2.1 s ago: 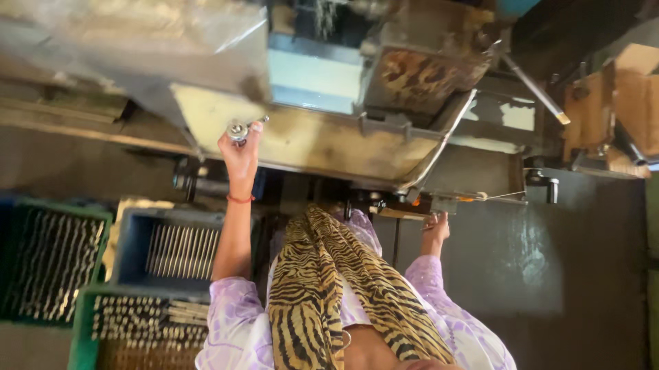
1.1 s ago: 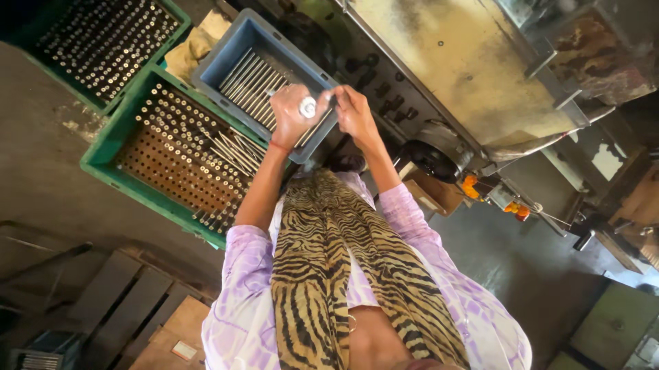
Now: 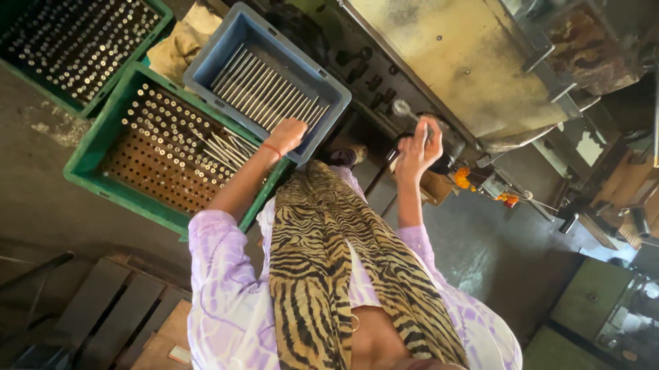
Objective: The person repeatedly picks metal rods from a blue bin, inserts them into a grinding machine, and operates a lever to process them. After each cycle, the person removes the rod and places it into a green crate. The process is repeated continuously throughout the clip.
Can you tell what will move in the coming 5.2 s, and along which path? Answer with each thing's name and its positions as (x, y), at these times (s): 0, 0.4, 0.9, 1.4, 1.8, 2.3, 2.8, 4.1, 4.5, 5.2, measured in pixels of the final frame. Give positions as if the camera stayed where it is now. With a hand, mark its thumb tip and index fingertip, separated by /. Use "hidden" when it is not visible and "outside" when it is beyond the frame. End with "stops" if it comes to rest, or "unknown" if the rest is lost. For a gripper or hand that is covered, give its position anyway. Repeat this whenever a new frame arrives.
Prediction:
metal ring clamp with screw handle: (402, 108) (402, 131) (404, 136) (399, 136) (391, 132) (397, 136) (391, 131) (385, 136) (386, 172) (418, 139)
steel rod: (307, 120) (302, 127) (305, 126) (306, 127) (305, 131) (306, 131) (307, 137) stops
steel rod: hidden hidden hidden hidden hidden hidden hidden (361, 164) (383, 178) (400, 162)
left hand: (303, 129)/(302, 131) (301, 122)/(303, 124) (313, 111)/(318, 103) (310, 116)/(326, 104) (327, 107)/(335, 103) (320, 106)/(329, 104) (249, 118)/(250, 113) (385, 147)/(385, 126) (390, 187)/(401, 166) (437, 152)/(430, 146)
right hand: (424, 123)/(424, 119) (420, 146)/(419, 143) (420, 151)/(422, 148) (415, 151)/(416, 147) (408, 146)/(409, 142) (412, 149)/(413, 145) (406, 144)/(407, 140) (401, 153)/(402, 145) (407, 163)/(393, 163) (433, 163)/(437, 158)

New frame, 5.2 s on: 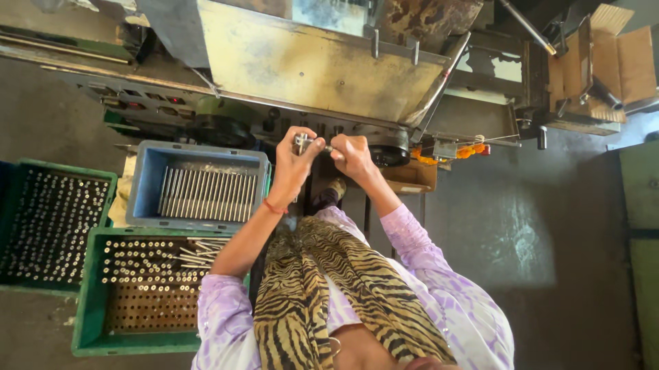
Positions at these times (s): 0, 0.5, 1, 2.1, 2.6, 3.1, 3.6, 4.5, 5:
metal ring clamp with screw handle: (303, 142) (312, 130) (315, 99) outside outside outside outside outside hidden
steel rod: (300, 168) (309, 152) (314, 133) outside outside outside outside outside outside
long metal machine lever: (527, 27) (527, 27) (527, 27) outside (517, 0) outside outside outside (528, 1)
left hand: (322, 142)/(314, 141) (333, 128)/(325, 128) (332, 102)/(327, 99) outside outside outside outside outside outside
right hand: (329, 152)/(334, 147) (340, 141)/(342, 136) (345, 131)/(357, 130) outside outside/(552, 3) outside outside outside/(549, 8) (508, 71)/(501, 79)

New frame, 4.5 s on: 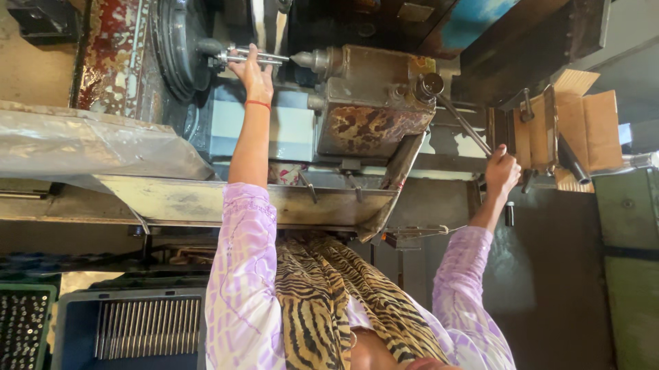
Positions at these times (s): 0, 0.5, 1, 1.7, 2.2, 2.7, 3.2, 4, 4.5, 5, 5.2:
metal ring clamp with screw handle: (231, 51) (210, 26) (196, 210) (133, 346) (131, 366) (147, 314) (218, 302) (212, 320) (227, 322) (223, 324) (220, 323)
steel rod: (259, 54) (246, 51) (194, 215) (131, 352) outside (177, 342) (184, 352) stops
left hand: (254, 36)/(228, 36) (237, 24)/(231, 29) (209, 216)/(202, 229) (123, 356)/outside outside (169, 357)/(163, 352) outside outside outside outside outside
right hand: (505, 135)/(499, 150) (459, 215)/(453, 217) (402, 254)/(392, 254) (143, 357)/(150, 361) outside (154, 359)/(158, 340) (222, 331)/(226, 318) (216, 352)/(217, 339) (230, 350)/(230, 340) stops

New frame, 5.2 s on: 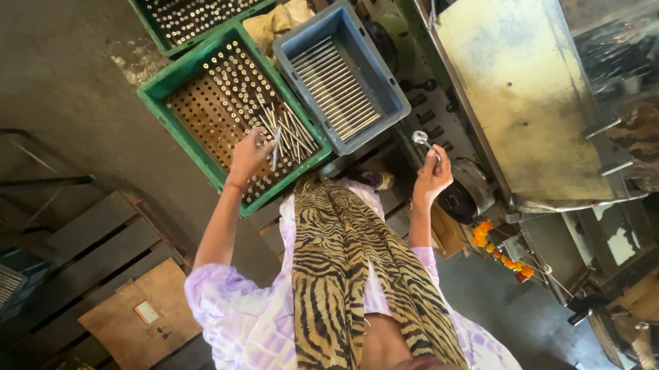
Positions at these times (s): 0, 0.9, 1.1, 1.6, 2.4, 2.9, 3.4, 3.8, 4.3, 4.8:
metal ring clamp with screw handle: (419, 137) (404, 144) (390, 138) (392, 133) (424, 142) (451, 148) (472, 152) (503, 142) (648, 53) outside
steel rod: hidden (242, 171) (294, 142) (380, 157) (405, 161) (432, 163) (450, 173) (485, 156) (617, 82) outside
steel rod: (276, 148) (274, 133) hidden hidden hidden hidden hidden hidden hidden hidden
left hand: (272, 147)/(265, 141) (246, 160)/(244, 163) (281, 124)/(287, 122) (401, 141)/(402, 124) (441, 158)/(436, 150) (463, 162)/(461, 155) (488, 167)/(482, 161) (520, 156)/(515, 151) outside/(652, 57) outside
right hand: (432, 151)/(433, 147) (415, 158)/(417, 153) (405, 153)/(408, 146) (417, 154)/(416, 146) (438, 168)/(441, 167) (461, 179)/(454, 182) (478, 194)/(486, 208) (506, 183)/(502, 198) outside outside

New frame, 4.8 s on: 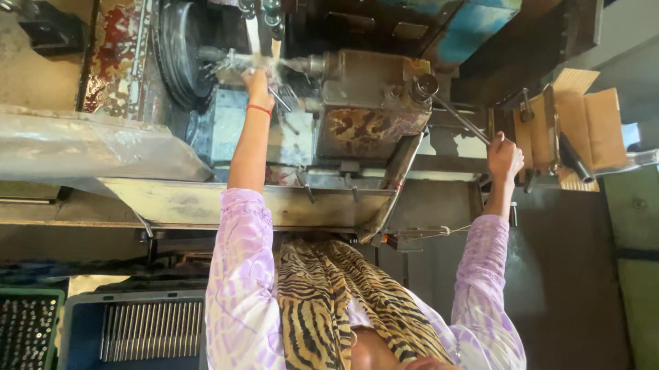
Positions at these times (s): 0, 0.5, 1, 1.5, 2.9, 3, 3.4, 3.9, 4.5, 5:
metal ring clamp with screw handle: (229, 57) (229, 57) (229, 55) (248, 37) (221, 35) (228, 50) (202, 209) (171, 299) (148, 346) (136, 343)
metal ring clamp with screw handle: (250, 72) (247, 71) (247, 67) (245, 42) (210, 55) hidden hidden hidden hidden hidden
steel rod: (259, 61) (259, 61) (259, 61) (277, 53) (252, 57) (252, 79) (195, 221) (157, 323) outside outside
steel rod: (274, 95) (271, 91) (269, 82) (271, 58) (258, 63) (258, 63) hidden hidden hidden hidden
left hand: (266, 56)/(254, 55) (259, 57)/(254, 54) (256, 51)/(245, 45) (272, 37)/(258, 30) (244, 34)/(232, 34) (250, 60)/(243, 62) (206, 219)/(202, 227) (156, 320)/(161, 335) outside outside
right hand: (499, 122)/(495, 136) (500, 120)/(497, 134) (498, 128)/(494, 142) (503, 119)/(498, 136) (464, 211)/(458, 217) (424, 235)/(422, 240) (392, 255)/(388, 252) (172, 330)/(178, 337) (127, 369)/outside outside

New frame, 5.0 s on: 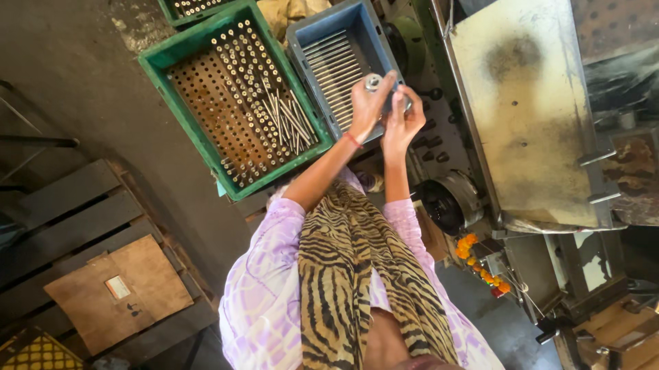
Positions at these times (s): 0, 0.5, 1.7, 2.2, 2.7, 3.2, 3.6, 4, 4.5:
metal ring clamp with screw handle: (373, 82) (442, 77) (437, 133) (429, 136) (419, 135) (420, 138) (411, 137) (405, 144) (393, 142)
steel rod: (372, 85) (386, 108) (360, 130) stops
left hand: (395, 77)/(385, 92) (397, 107)/(390, 101) (250, 147)/(247, 143) (237, 160)/(233, 162) (238, 169)/(237, 164) (227, 170)/(227, 172) (240, 165)/(241, 163) (237, 165)/(242, 162) (233, 164)/(235, 164)
right hand: (404, 91)/(401, 87) (462, 102)/(457, 95) (449, 150)/(450, 147) (442, 153)/(442, 149) (431, 152)/(432, 149) (432, 154)/(432, 151) (422, 154)/(423, 150) (417, 159)/(419, 155) (403, 159)/(407, 155)

